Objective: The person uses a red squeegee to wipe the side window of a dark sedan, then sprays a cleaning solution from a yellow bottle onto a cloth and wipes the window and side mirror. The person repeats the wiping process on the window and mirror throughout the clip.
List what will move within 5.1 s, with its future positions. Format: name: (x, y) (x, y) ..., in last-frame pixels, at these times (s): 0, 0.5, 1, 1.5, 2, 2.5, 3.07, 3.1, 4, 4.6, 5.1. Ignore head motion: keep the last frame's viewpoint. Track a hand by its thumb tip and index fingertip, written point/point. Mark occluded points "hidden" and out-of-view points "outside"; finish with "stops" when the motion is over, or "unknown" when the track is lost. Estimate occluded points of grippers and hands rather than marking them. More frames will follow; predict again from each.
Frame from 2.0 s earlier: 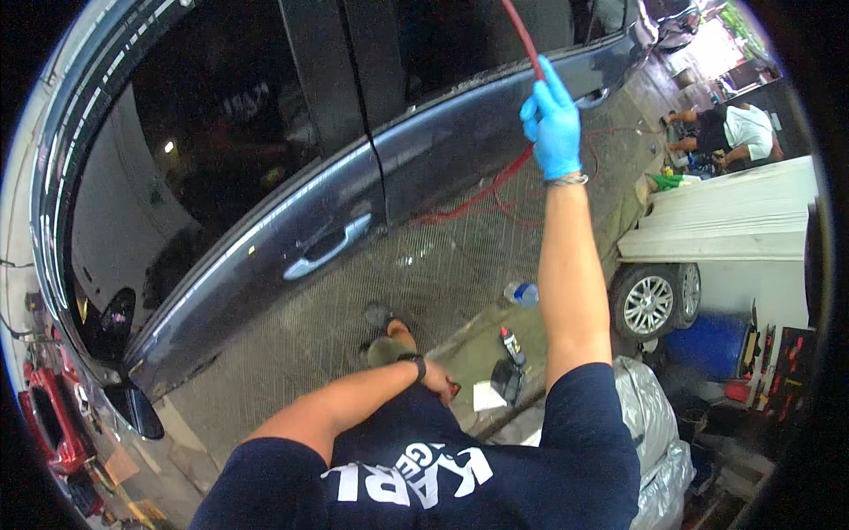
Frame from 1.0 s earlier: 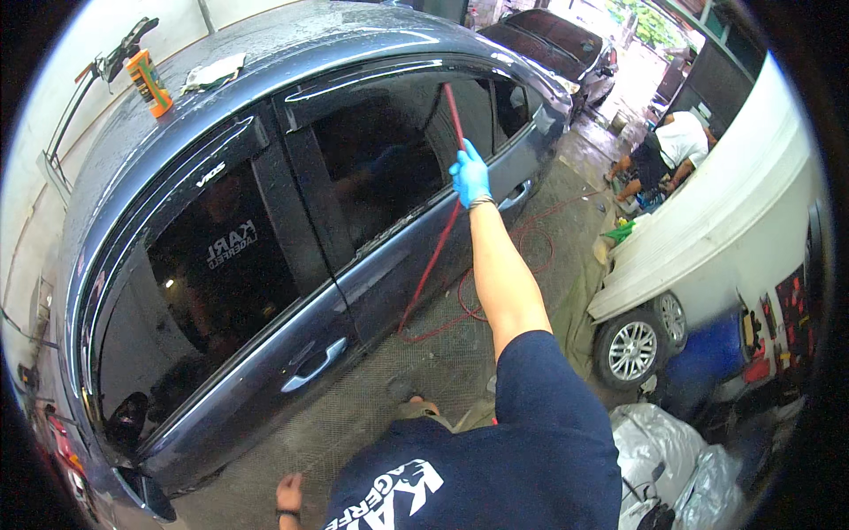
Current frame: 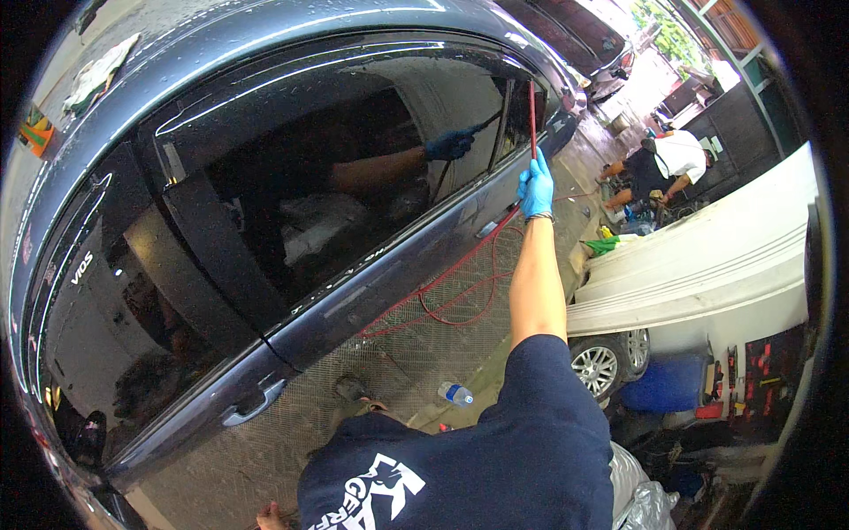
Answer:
red air hose: (535, 146) (545, 148) (521, 198) (496, 192) (450, 158) (321, 199) (342, 187) (334, 193) (497, 146) (387, 292) (427, 271)
left hand: (277, 506)/(279, 506) (293, 510)/(292, 511) (293, 509)/(293, 511) (277, 490)/(277, 492) (283, 490)/(283, 491) (264, 483)/(268, 483) (270, 490)/(274, 493) (269, 489)/(273, 493) (276, 486)/(281, 489) (276, 493)/(281, 496) (275, 489)/(276, 486)
right hand: (533, 160)/(532, 147) (542, 161)/(544, 150) (523, 216)/(521, 203) (492, 214)/(495, 199) (440, 181)/(443, 161) (328, 230)/(326, 198) (345, 219)/(345, 186) (341, 224)/(340, 191) (494, 157)/(498, 143) (397, 313)/(394, 292) (436, 288)/(433, 269)

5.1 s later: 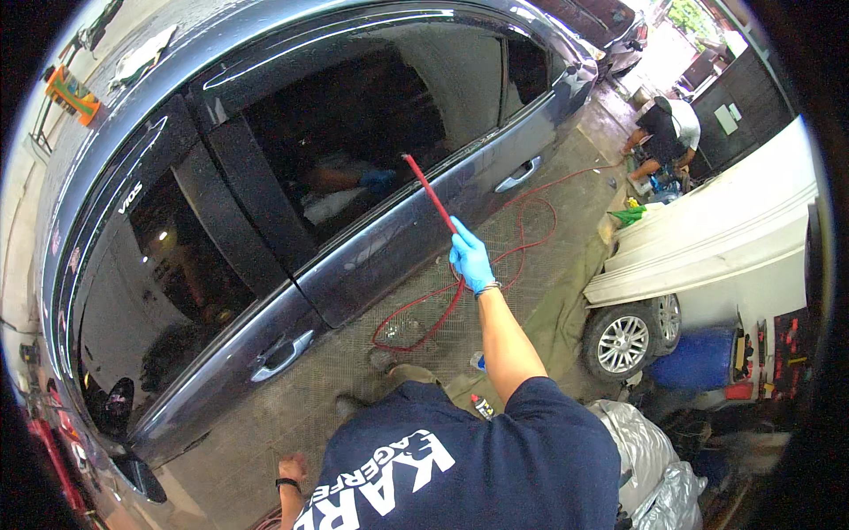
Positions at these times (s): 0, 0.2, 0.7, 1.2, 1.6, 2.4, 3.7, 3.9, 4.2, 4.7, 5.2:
red air hose: (447, 219) (439, 211) (449, 207) (511, 172) (523, 130) (251, 252) (143, 433) (147, 410) (163, 357) (202, 300) (225, 292)
left hand: (303, 454)/(303, 451) (299, 449)/(298, 444) (305, 450)/(304, 449) (297, 456)/(298, 455) (288, 442)/(287, 444) (282, 360)/(295, 376) (190, 460)/(210, 464) (201, 443)/(219, 447) (219, 422)/(230, 423) (249, 393)/(252, 382) (248, 388)/(248, 373)
right hand: (456, 234)/(452, 218) (451, 226)/(448, 208) (454, 225)/(451, 209) (506, 186)/(508, 174) (520, 141)/(521, 131) (240, 296)/(257, 248) (151, 446)/(140, 423) (156, 426)/(145, 402) (172, 387)/(163, 354) (205, 328)/(204, 319) (220, 316)/(225, 275)

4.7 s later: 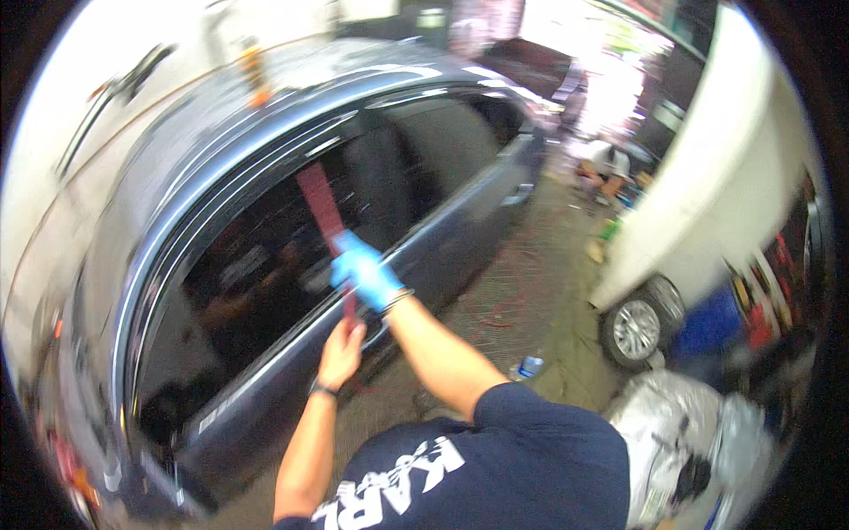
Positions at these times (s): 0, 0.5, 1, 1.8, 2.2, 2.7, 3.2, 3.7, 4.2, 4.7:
red air hose: (334, 238) (348, 241) (329, 302) (234, 375) (224, 389) (309, 418) outside (298, 500) (328, 400) (337, 427)
yellow-orange bottle with black cap: (253, 76) (253, 76) (253, 76) (253, 76) (253, 76) (253, 76) (253, 73) (209, 104) (253, 384) (282, 440)
left hand: (360, 329)/(357, 328) (355, 331)/(351, 323) (333, 378)/(335, 371) (222, 411)/(234, 414) (211, 393)/(212, 398) (189, 431)/(206, 444) outside (198, 515)/(199, 508) (285, 371)/(254, 373) (296, 424)/(275, 432)
right hand: (335, 259)/(333, 254) (342, 258)/(344, 234) (328, 340)/(331, 315) (242, 390)/(231, 377) (237, 398)/(218, 388) (244, 377)/(222, 368) (252, 74)/(276, 57) (200, 119)/(201, 115) (278, 397)/(232, 361) (282, 125)/(272, 109)

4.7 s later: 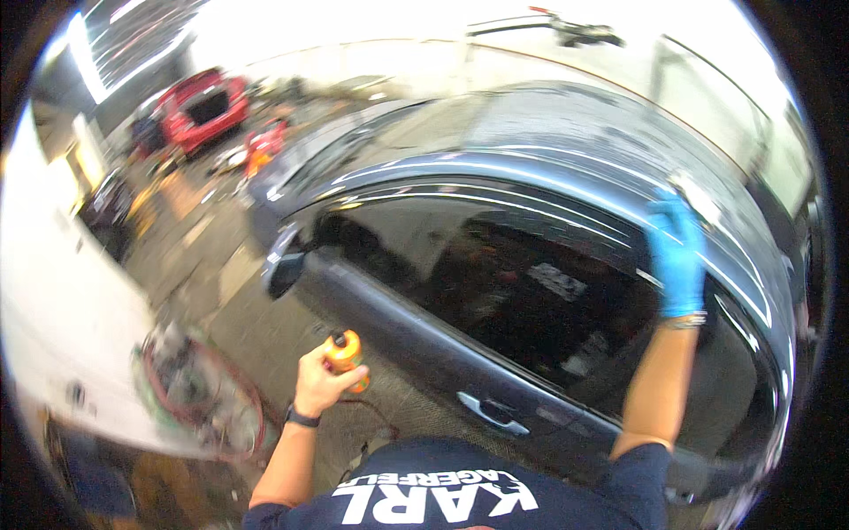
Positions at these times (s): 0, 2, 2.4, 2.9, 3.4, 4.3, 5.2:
red air hose: (371, 408) (236, 319) (251, 317) (256, 296) (282, 346) (295, 339) (299, 344)
yellow-orange bottle with black cap: (346, 359) (149, 186) (166, 186) (173, 146) (246, 302) (368, 386) (376, 370)
pink and white patterned cloth: (695, 201) (440, 403) (449, 466) (423, 465) (411, 393) (413, 386) (439, 365)
left hand: (366, 370)/(353, 351) (161, 188)/(159, 180) (161, 168)/(162, 167) (174, 143)/(176, 140) (248, 321)/(247, 303) (366, 398)/(362, 377) (379, 384)/(374, 364)
right hand: (648, 228)/(656, 204) (466, 422)/(459, 400) (464, 480)/(464, 466) (442, 479)/(441, 460) (424, 415)/(437, 385) (449, 384)/(427, 366) (479, 372)/(465, 347)

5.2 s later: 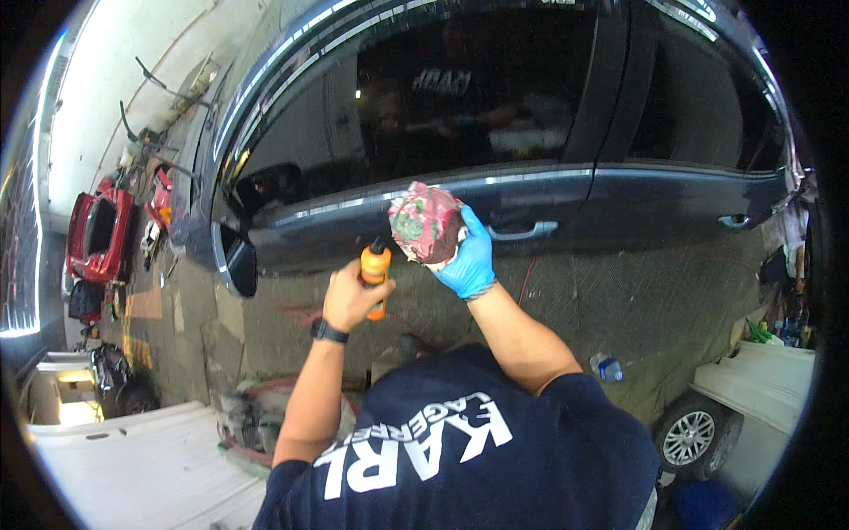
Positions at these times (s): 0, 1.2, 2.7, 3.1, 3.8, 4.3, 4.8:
red air hose: (295, 315) (246, 312) (231, 310) (227, 319) (280, 274) (229, 314) (236, 312)
yellow-orange bottle with black cap: (375, 276) (292, 302) (273, 342) (266, 342) (286, 326) (270, 344) (278, 328)
pink and white patterned cloth: (426, 224) (480, 42) (267, 182) (272, 196) (541, 136) (264, 202) (406, 131)
left hand: (390, 286)/(371, 273) (308, 312)/(294, 306) (284, 343)/(277, 341) (279, 344)/(272, 347) (300, 333)/(292, 330) (284, 344)/(275, 337) (294, 329)/(284, 329)
right hand: (466, 200)/(434, 188) (433, 48)/(461, 51) (253, 195)/(258, 178) (270, 210)/(262, 198) (529, 130)/(563, 125) (259, 217)/(251, 201) (381, 137)/(397, 125)

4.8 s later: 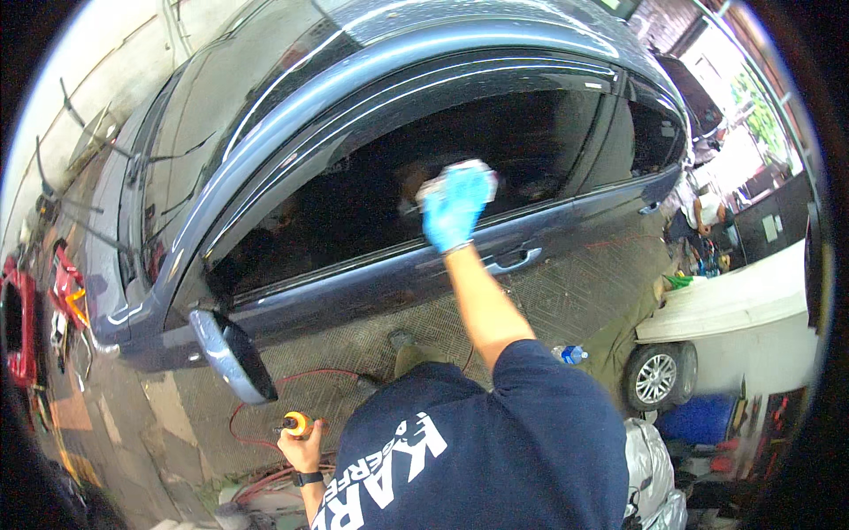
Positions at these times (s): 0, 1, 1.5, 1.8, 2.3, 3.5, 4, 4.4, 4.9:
red air hose: (236, 421) (285, 353) (290, 345) (281, 349) (286, 367) (237, 419) (282, 413) (280, 376) (291, 355)
yellow-orange bottle with black cap: (297, 425) (337, 352) (337, 344) (324, 353) (316, 389) (307, 418) (317, 409) (324, 378) (337, 368)
pink and white patterned cloth: (459, 185) (582, 112) (553, 190) (565, 124) (569, 112) (353, 242) (551, 176) (337, 226) (552, 189)
left hand: (320, 421)/(304, 424) (360, 356)/(342, 351) (358, 350)/(342, 344) (344, 357)/(329, 352) (337, 389)/(319, 391) (328, 417)/(313, 423) (339, 406)/(320, 408) (344, 379)/(327, 378) (359, 370)/(343, 366)
right hand: (430, 191)/(445, 179) (563, 104)/(580, 104) (534, 187)/(558, 172) (547, 124)/(568, 114) (549, 99)/(573, 99) (340, 259)/(335, 237) (549, 174)/(551, 168) (324, 243)/(316, 230) (534, 191)/(558, 175)

